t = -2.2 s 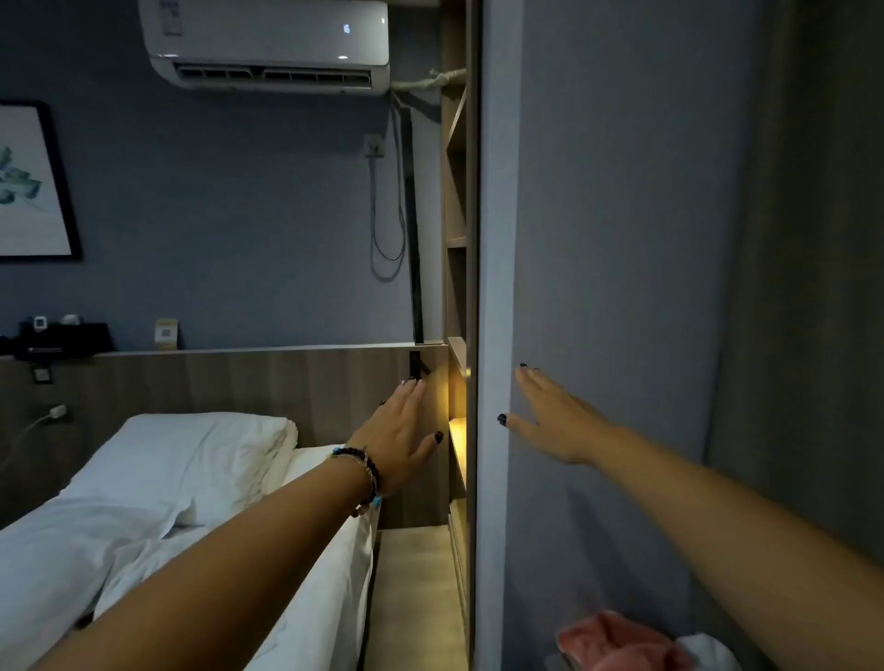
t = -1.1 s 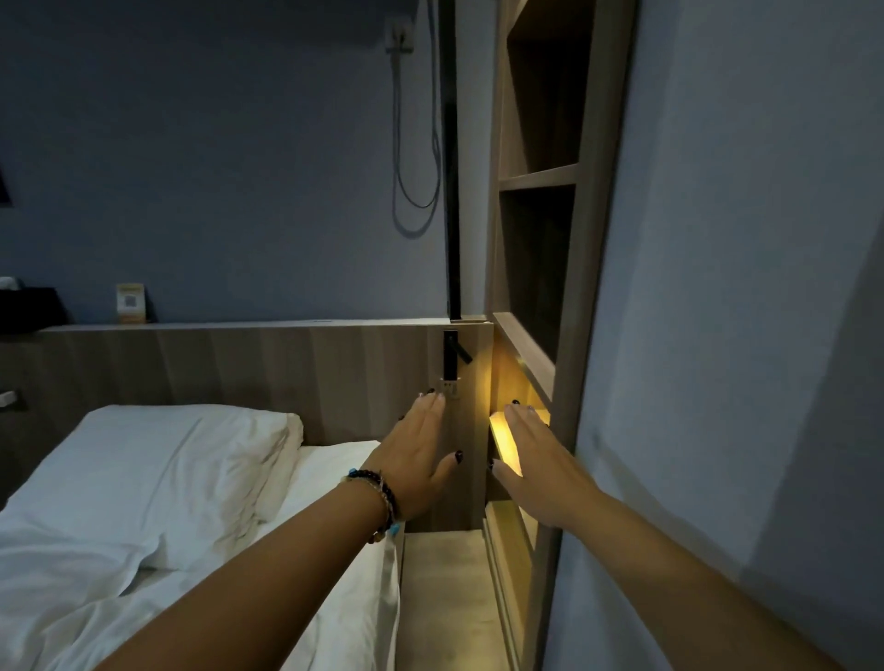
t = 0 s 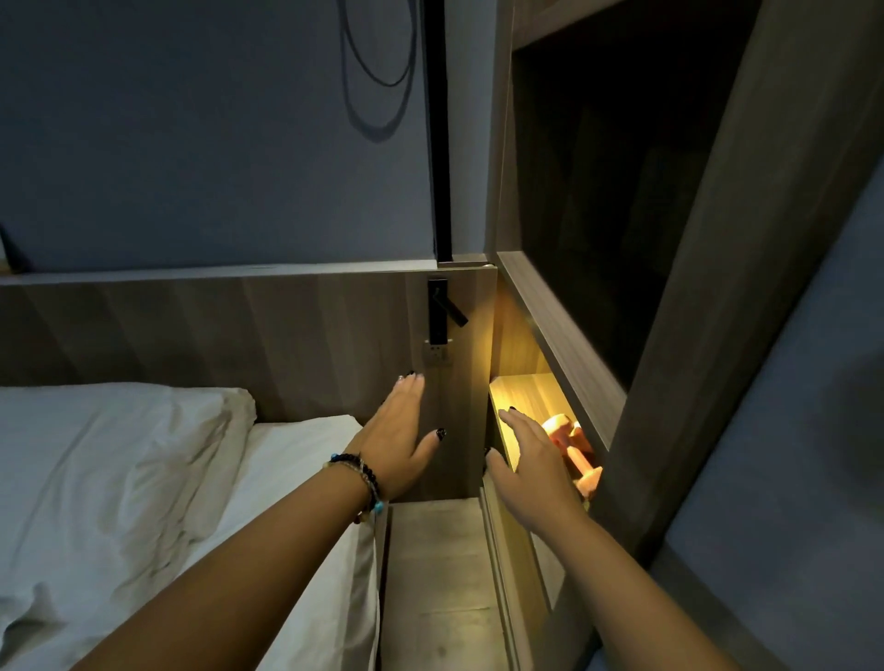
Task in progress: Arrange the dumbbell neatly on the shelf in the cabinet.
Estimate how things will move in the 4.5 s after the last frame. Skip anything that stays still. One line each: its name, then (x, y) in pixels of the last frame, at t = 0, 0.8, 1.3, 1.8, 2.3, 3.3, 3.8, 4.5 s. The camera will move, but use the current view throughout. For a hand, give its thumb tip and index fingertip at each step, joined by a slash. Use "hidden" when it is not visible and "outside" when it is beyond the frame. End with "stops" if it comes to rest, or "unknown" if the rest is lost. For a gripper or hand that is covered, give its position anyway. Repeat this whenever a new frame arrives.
pink dumbbell: (580, 462) (580, 462) (580, 462) (580, 462) (580, 462) (580, 458) (584, 461) (557, 489)
left hand: (440, 424)/(423, 367) (455, 345)/(454, 311) (484, 333)/(489, 306) (502, 366)/(516, 340) (465, 412)/(482, 384) (557, 435)/(574, 412) (572, 439)/(571, 423) (523, 469)/(535, 438)
right hand: (487, 447)/(497, 404) (473, 372)/(489, 351) (499, 363)/(520, 351) (519, 384)/(544, 378) (481, 428)/(506, 417) (538, 473)/(571, 480) (545, 472)/(569, 476) (564, 487)/(565, 485)

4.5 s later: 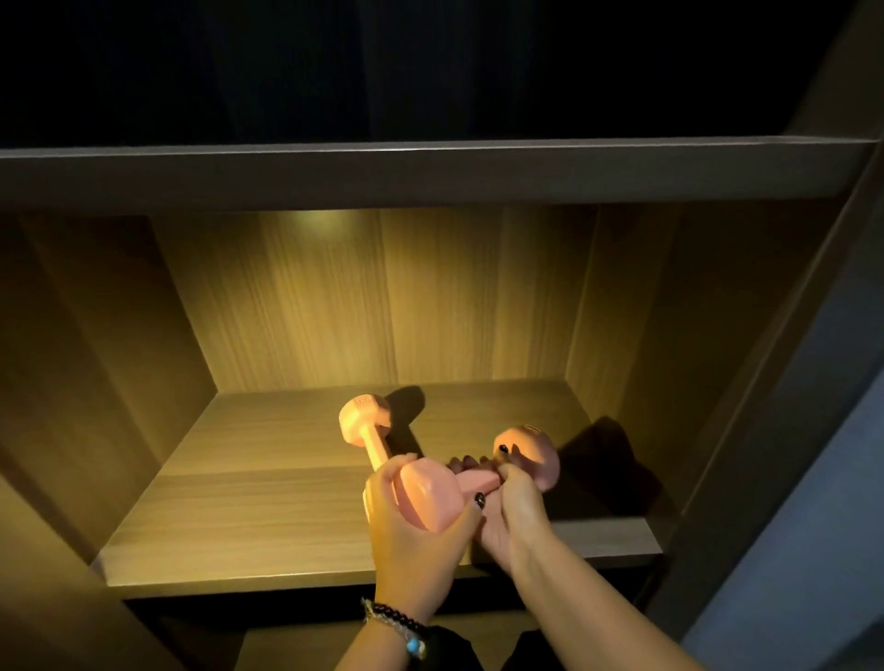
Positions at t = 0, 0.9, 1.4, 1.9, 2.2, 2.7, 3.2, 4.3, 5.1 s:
pink dumbbell: (477, 480) (467, 486) (426, 470) (325, 468) (309, 462) (301, 455) (301, 461) (260, 416) (256, 403)
pink dumbbell: (377, 450) (370, 456) (294, 470) (264, 451) (228, 428) (210, 412) stops
left hand: (480, 508)/(424, 457) (387, 504)/(394, 464) (296, 516)/(280, 484) (230, 522)/(248, 472) (205, 489)/(221, 438) (191, 457)/(203, 414) (199, 452)/(190, 402) (255, 496)/(241, 459) (257, 452)/(235, 418)
right hand: (493, 459)/(478, 463) (450, 481)/(461, 467) (382, 526)/(407, 467) (273, 531)/(309, 463) (255, 522)/(294, 461) (249, 514)/(286, 454) (273, 491)/(306, 438) (363, 530)/(367, 518) (365, 538)/(369, 528)

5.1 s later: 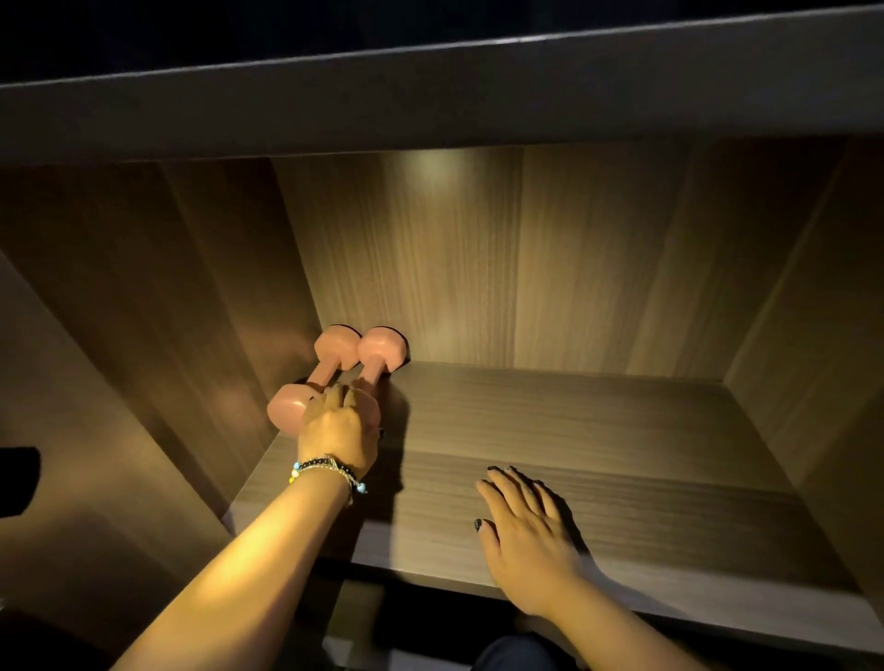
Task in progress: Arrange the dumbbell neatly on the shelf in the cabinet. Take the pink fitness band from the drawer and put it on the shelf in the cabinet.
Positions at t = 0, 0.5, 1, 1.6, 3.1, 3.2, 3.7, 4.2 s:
left hand: (372, 429)/(350, 391) (441, 455)/(397, 369) (630, 648)/(563, 488) outside unknown
right hand: (482, 544)/(482, 527) (547, 489)/(564, 426) (703, 653)/(734, 520) outside unknown

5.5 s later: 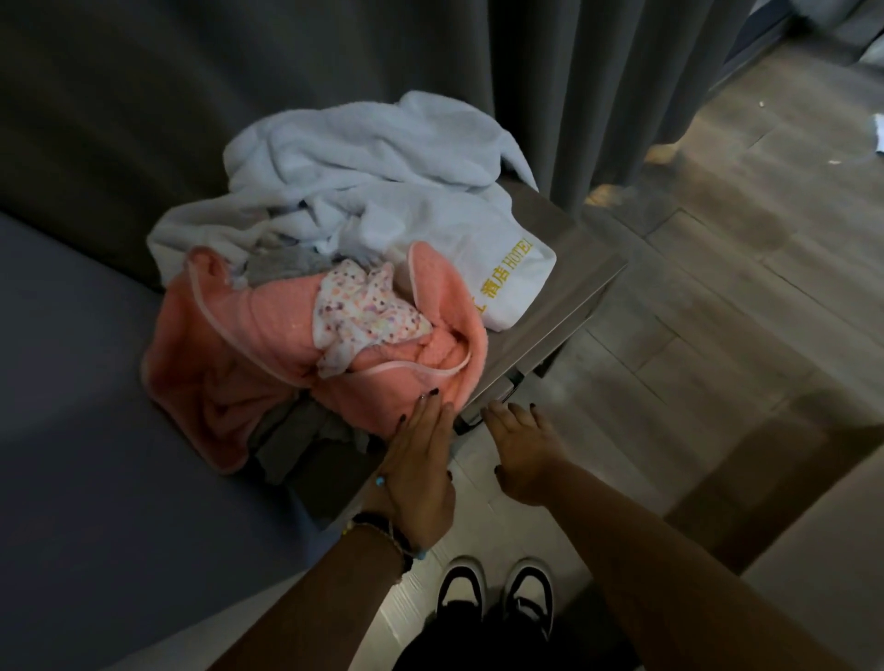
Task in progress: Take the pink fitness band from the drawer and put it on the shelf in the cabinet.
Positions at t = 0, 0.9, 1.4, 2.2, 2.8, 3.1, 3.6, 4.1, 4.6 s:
wooden nightstand drawer: (508, 380) (533, 455) (553, 485) (564, 500) (577, 499) stops
pink tube band with foam handles: hidden (486, 468) (486, 468) (486, 468) (476, 514) (443, 530) (480, 439) (481, 453) (459, 499)
left hand: (436, 476)/(447, 406) (493, 553)/(495, 546) (511, 584)/(502, 551) (518, 591)/(506, 545) (474, 567)/(476, 501) (389, 530)/(432, 543) (423, 456)/(433, 430) (442, 518)/(464, 516) (446, 466)/(453, 449)
right hand: (500, 464)/(482, 400) (547, 519)/(537, 489) (585, 570)/(579, 538) (605, 594)/(599, 566) (500, 545)/(503, 451) (443, 554)/(443, 447) (484, 447)/(468, 402) (510, 462)/(519, 370) (492, 555)/(481, 460)

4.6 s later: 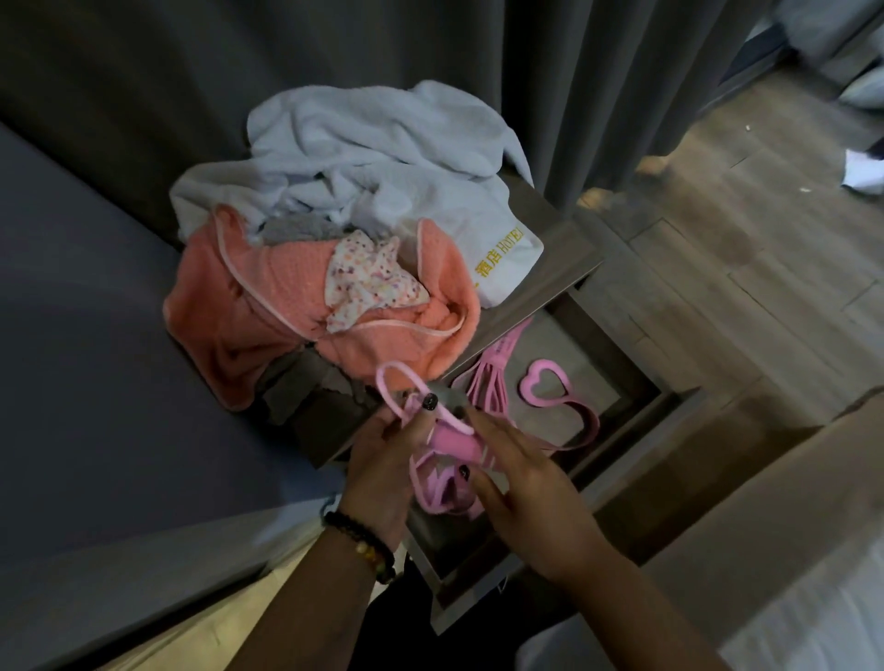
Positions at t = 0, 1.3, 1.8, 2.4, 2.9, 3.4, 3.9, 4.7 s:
pink tube band with foam handles: (442, 440) (470, 437) (425, 366) (107, 127) outside hidden hidden hidden
flat pink band with heart handles: (555, 412) (534, 408) (546, 353) hidden hidden hidden hidden hidden
left hand: (436, 406)/(441, 397) (464, 434)/(458, 419) (434, 361)/(410, 343) (172, 193)/outside unknown
right hand: (468, 478)/(464, 407) (538, 440)/(522, 431) (546, 361)/(551, 343) unknown

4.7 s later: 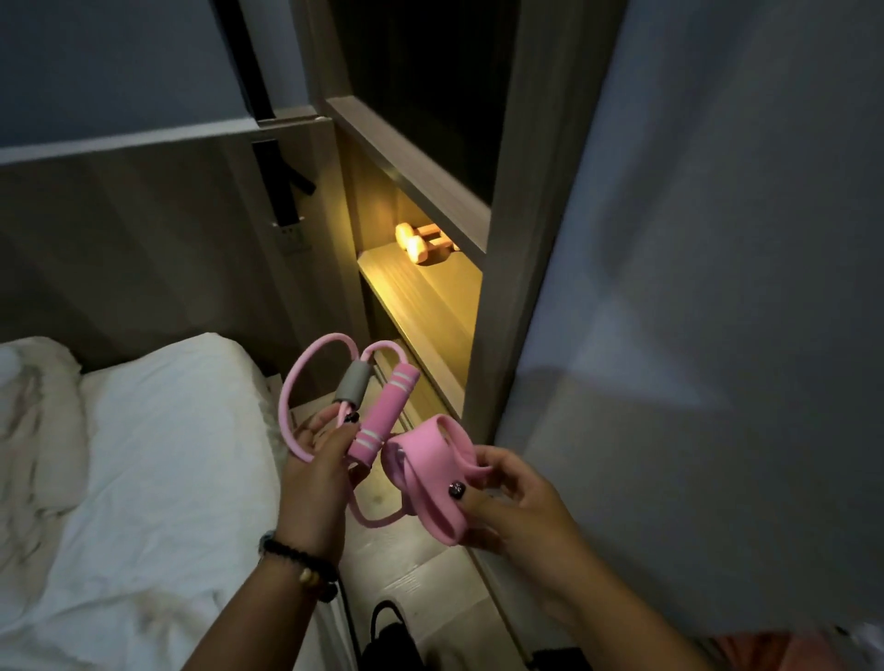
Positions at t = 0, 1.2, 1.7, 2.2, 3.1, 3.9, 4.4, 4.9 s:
pink tube band with foam handles: (359, 415) (320, 296) (336, 273) (357, 261) (380, 259) (439, 287) stops
flat pink band with heart handles: (435, 473) (417, 272) (435, 286) (434, 274) stops
left hand: (356, 420)/(351, 397) (309, 279)/(320, 280) (324, 257)/(336, 265) (346, 242)/(356, 261) (378, 257)/(374, 257) (371, 270)/(361, 252) (364, 268)/(361, 243) (404, 332)/(412, 288)
right hand: (453, 497)/(453, 463) (418, 272)/(419, 267) (424, 275)/(447, 283) (403, 259)/(403, 266) (375, 257)/(389, 257) (432, 299)/(458, 306) (405, 289)/(423, 283) (395, 369)/(431, 324)

